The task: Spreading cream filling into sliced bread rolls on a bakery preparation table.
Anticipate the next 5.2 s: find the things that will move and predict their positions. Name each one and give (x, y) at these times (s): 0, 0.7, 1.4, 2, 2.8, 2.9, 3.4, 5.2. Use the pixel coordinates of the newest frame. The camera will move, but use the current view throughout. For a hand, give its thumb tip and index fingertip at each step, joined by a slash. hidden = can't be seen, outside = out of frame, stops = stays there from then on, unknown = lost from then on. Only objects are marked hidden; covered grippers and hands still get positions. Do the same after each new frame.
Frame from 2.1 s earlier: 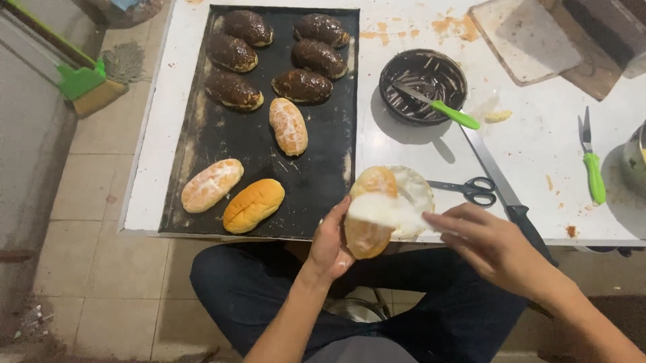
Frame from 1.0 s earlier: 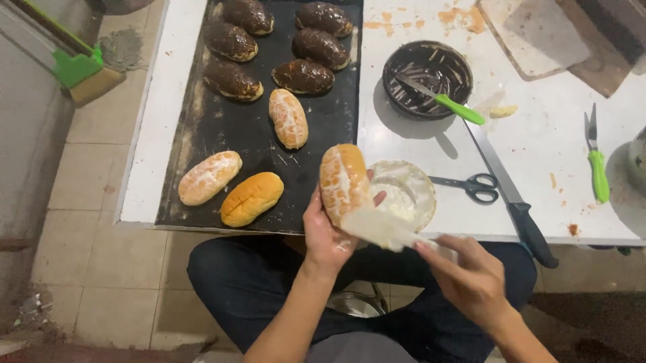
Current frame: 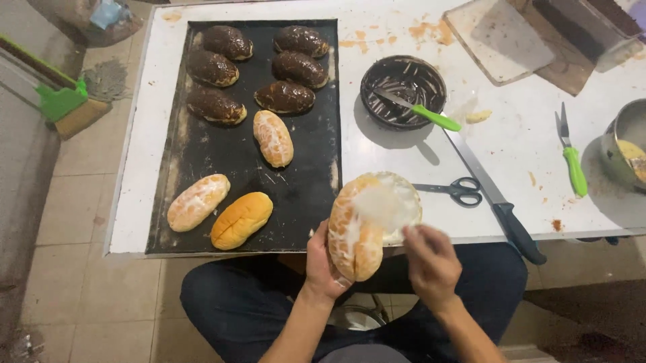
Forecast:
cream-coated bread roll: (356, 228) (351, 229) (349, 246) (350, 241) (323, 204) (324, 204) (319, 208) (317, 171)
white plastic spatula: (390, 213) (381, 228) (400, 214) (404, 200) (363, 245) (357, 247) (366, 256) hidden
left hand: (334, 216)/(362, 205) (330, 216)/(359, 206) (329, 231)/(360, 227) (330, 227)/(366, 217) (303, 202)/(321, 190) (301, 202)/(319, 189) (301, 202)/(322, 189) (259, 112)/(253, 113)
right hand: (409, 242)/(409, 231) (406, 266)/(401, 244) (424, 245)/(418, 222) (424, 234)/(424, 213) (395, 274)/(387, 259) (396, 276)/(384, 262) (411, 273)/(394, 261) unknown

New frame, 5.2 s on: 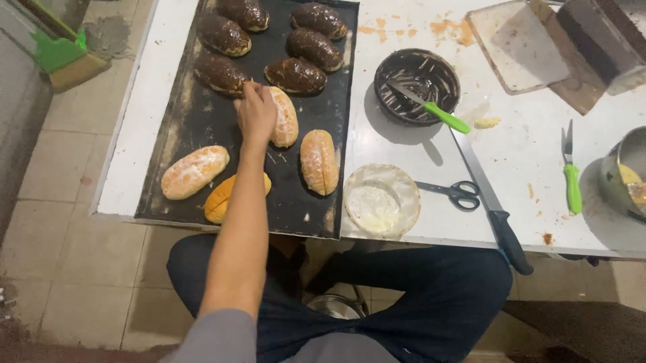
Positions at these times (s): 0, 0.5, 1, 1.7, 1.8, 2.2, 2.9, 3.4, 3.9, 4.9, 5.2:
golden sliced bread roll: (230, 199) (230, 199) (240, 198) (242, 184) (273, 193) (327, 210) (327, 196) (347, 185) (335, 199) (345, 182) (349, 180)
cream-coated bread roll: (283, 117) (277, 130) (271, 134) stops
white plastic spatula: hidden hidden hidden (403, 205) (404, 206) (392, 220) (365, 206) (333, 224) (396, 204) (386, 182) (375, 192)
clear bowl of white cream: (382, 201) (382, 201) (382, 201) (382, 201) (382, 201) (382, 201) (382, 201) (382, 201) (382, 201) (381, 178) (381, 176)
left hand: (266, 90)/(260, 90) (256, 82)/(249, 86) (244, 177)/(226, 171) (211, 195)/(221, 171) (232, 192)/(259, 177) (292, 206)/(319, 195) (296, 194)/(317, 180) (303, 183)/(325, 160) (290, 193)/(307, 183) (301, 173)/(315, 164) (307, 173)/(320, 164)

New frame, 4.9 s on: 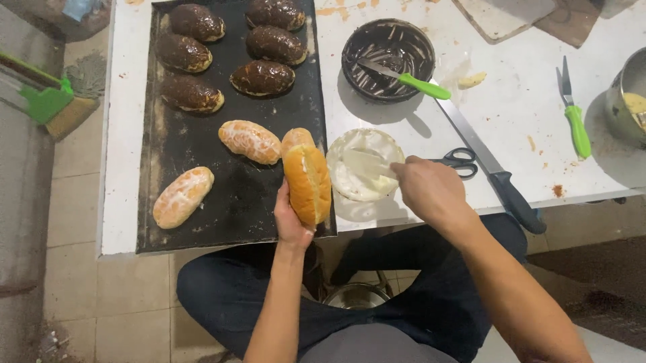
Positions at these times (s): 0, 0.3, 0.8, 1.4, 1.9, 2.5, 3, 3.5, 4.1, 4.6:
golden sliced bread roll: (307, 186) (310, 184) (317, 190) (327, 187) (307, 193) (298, 182) (325, 193) (343, 177) (364, 221) (369, 213)
white plastic spatula: (373, 166) (365, 179) (397, 167) (375, 188) (358, 209) (346, 258) (392, 174) (414, 188) (413, 197) (418, 201)
clear bowl of white cream: (365, 164) (365, 162) (388, 172) (382, 169) (375, 174) (375, 174) (375, 176) (398, 188) (401, 185) (409, 185)
left hand: (286, 176)/(299, 163) (291, 174)/(304, 161) (295, 177)/(313, 167) (306, 172)/(325, 164) (284, 193)/(302, 175) (273, 183)/(295, 162) (307, 178)/(326, 171) (339, 164)/(335, 150) (354, 208)/(361, 199) (362, 201)/(367, 188)
right hand: (404, 178)/(398, 178) (391, 187)/(386, 180) (430, 183)/(422, 171) (402, 201)/(399, 193) (393, 254)/(387, 225) (406, 299)/(385, 273) (435, 164)/(430, 170) (454, 164)/(458, 172) (446, 181)/(450, 184) (445, 187)/(440, 187)

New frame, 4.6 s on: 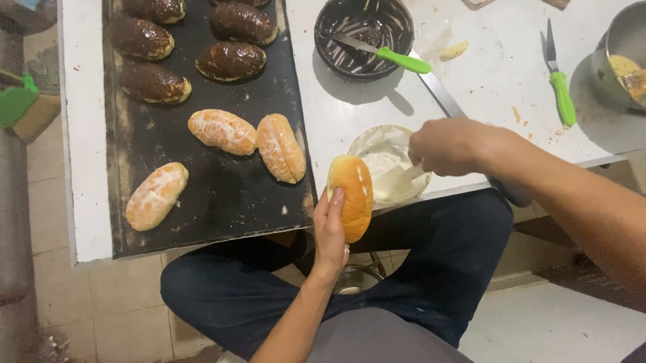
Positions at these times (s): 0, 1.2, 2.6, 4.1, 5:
golden sliced bread roll: (350, 198) (343, 189) (329, 185) (328, 181) (320, 182)
white plastic spatula: (400, 180) (371, 171) (347, 186) (397, 168) (360, 220)
clear bowl of white cream: (389, 165) (367, 160) (367, 160) (380, 154) (372, 156)
left hand: (341, 186)/(347, 172) (319, 179)/(341, 160) (301, 177)/(333, 162) (305, 178)/(319, 154) (296, 176)/(325, 158)
right hand: (426, 164)/(422, 165) (426, 191)/(404, 183) (405, 206)/(383, 190) (415, 163)/(415, 161) (402, 230)/(387, 224)

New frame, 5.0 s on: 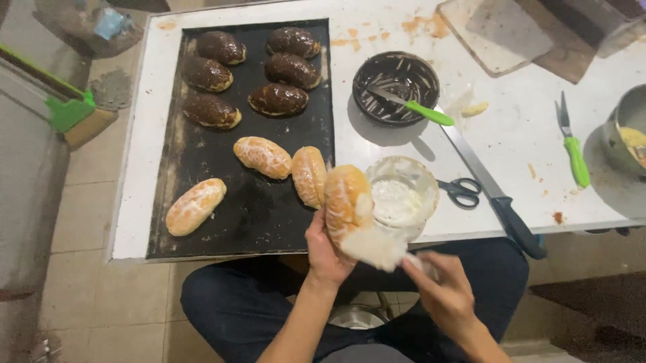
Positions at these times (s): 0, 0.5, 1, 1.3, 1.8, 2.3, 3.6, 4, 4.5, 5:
golden sliced bread roll: (348, 211) (353, 229) (332, 202) (326, 201) (352, 220) (351, 217) (349, 200) (346, 202) (355, 201) (334, 214)
white plastic spatula: (382, 250) (395, 233) (394, 240) (389, 254) (395, 221) (386, 214) (396, 204) (395, 199) (399, 192) (364, 235)
clear bowl of white cream: (400, 194) (400, 194) (400, 194) (400, 194) (400, 194) (400, 194) (404, 190) (401, 190) (407, 183) (391, 179)
left hand: (327, 202)/(355, 190) (332, 214)/(362, 202) (310, 198)/(331, 179) (305, 195)/(327, 175) (330, 206)/(353, 194) (327, 200)/(355, 188) (331, 188)/(345, 180) (328, 190)/(345, 183) (339, 188)/(355, 181) (317, 204)/(338, 190)
right hand: (421, 265)/(407, 257) (414, 255)/(412, 246) (414, 268)/(409, 254) (428, 270)/(412, 263) (442, 230)/(424, 228) (422, 251)/(408, 238) (415, 213)/(412, 213) (415, 207)/(411, 205) (418, 204)/(414, 200) (405, 268)/(394, 250)

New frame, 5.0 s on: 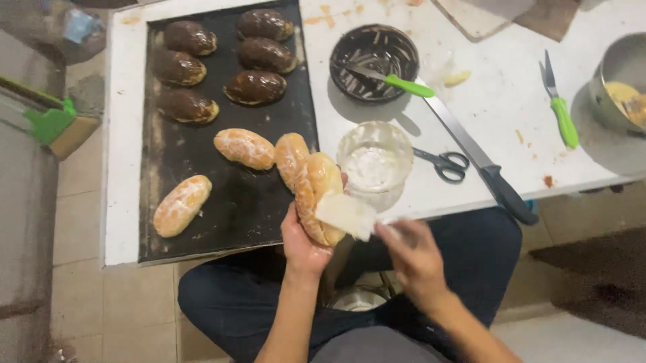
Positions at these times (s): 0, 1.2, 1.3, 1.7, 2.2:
golden sliced bread roll: (320, 199) (268, 202) (264, 206) (264, 210) (300, 225)
white plastic spatula: (352, 217) (379, 183) (374, 184) (368, 217) (346, 247)
clear bowl of white cream: (374, 157) (378, 137) stops
left hand: (301, 190)/(322, 174) (243, 203)/(257, 180) (241, 206)/(256, 181) (242, 213)/(257, 189) (281, 222)/(305, 193)
right hand: (396, 245)/(383, 229) (411, 212)/(398, 200) (405, 206)/(393, 194) (397, 222)/(386, 213) (384, 261)/(370, 252)

